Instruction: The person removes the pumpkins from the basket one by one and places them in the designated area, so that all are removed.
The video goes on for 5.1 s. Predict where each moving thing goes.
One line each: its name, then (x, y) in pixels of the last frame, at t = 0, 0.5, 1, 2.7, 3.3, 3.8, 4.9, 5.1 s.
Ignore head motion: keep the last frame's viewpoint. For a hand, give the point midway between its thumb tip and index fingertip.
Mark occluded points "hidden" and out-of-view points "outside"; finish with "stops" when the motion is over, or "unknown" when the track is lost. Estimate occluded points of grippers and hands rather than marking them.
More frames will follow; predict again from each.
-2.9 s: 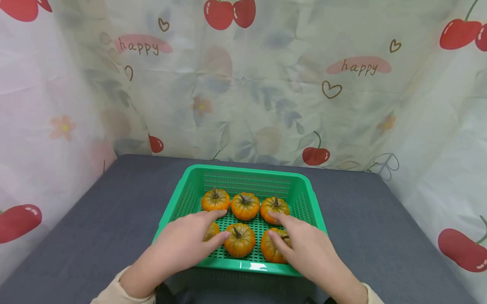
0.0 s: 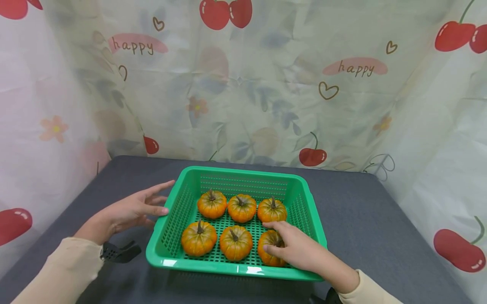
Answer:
small orange pumpkin: (274, 248) (274, 248) (272, 249) (274, 231) (297, 209) (314, 200) (337, 197) (338, 200)
right hand: (260, 232) (260, 236) (261, 243) (265, 223) (289, 203) (307, 194) (330, 189) (330, 192)

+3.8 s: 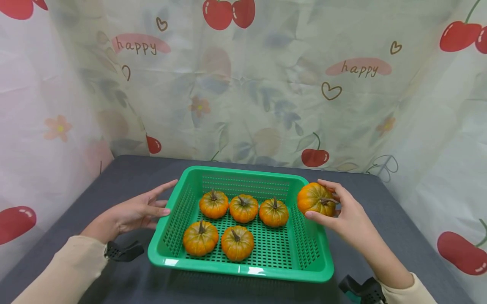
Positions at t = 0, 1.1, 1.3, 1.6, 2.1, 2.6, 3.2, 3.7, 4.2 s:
small orange pumpkin: (317, 201) (340, 198) (341, 201) (338, 205) (333, 211) (332, 215) stops
right hand: (309, 194) (332, 190) (333, 193) (331, 197) (327, 202) stops

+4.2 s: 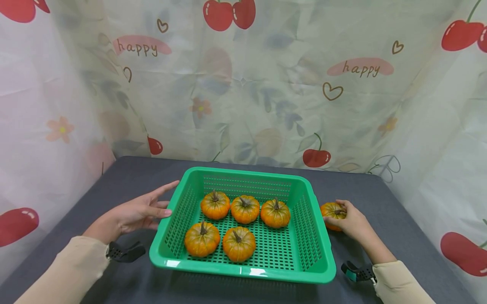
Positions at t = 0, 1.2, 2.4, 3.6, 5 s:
right hand: (327, 206) (330, 203) (331, 185) (264, 189) (237, 230)

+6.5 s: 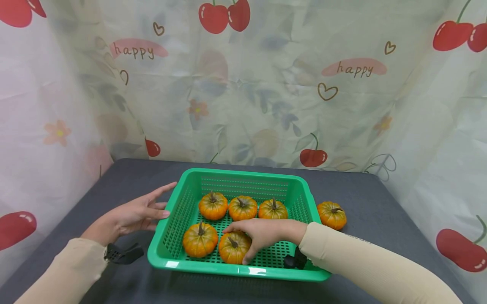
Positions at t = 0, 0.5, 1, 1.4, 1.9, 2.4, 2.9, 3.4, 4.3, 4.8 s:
small orange pumpkin: (235, 247) (237, 245) (240, 234) (247, 222) (258, 211) (274, 202) (291, 194) (314, 187) (347, 191) (355, 197)
right hand: (232, 243) (234, 241) (237, 230) (243, 218) (252, 205) (268, 197) (286, 189) (308, 182) (339, 185) (348, 189)

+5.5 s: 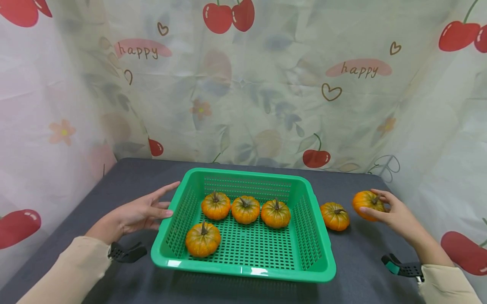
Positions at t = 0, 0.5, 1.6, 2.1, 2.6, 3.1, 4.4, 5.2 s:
small orange pumpkin: (368, 206) (371, 212) (368, 220) (366, 220) stops
right hand: (361, 196) (365, 203) (360, 209) (358, 210) (357, 211) (356, 211) (356, 211) (353, 194)

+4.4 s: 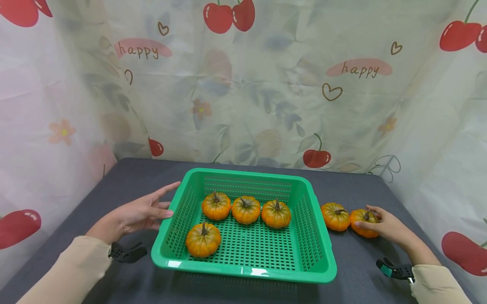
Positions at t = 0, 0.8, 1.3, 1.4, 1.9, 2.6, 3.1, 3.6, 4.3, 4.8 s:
right hand: (357, 211) (354, 194) (336, 181) (331, 178) (302, 170) (263, 179) (240, 192) (224, 206) (214, 217) (209, 224)

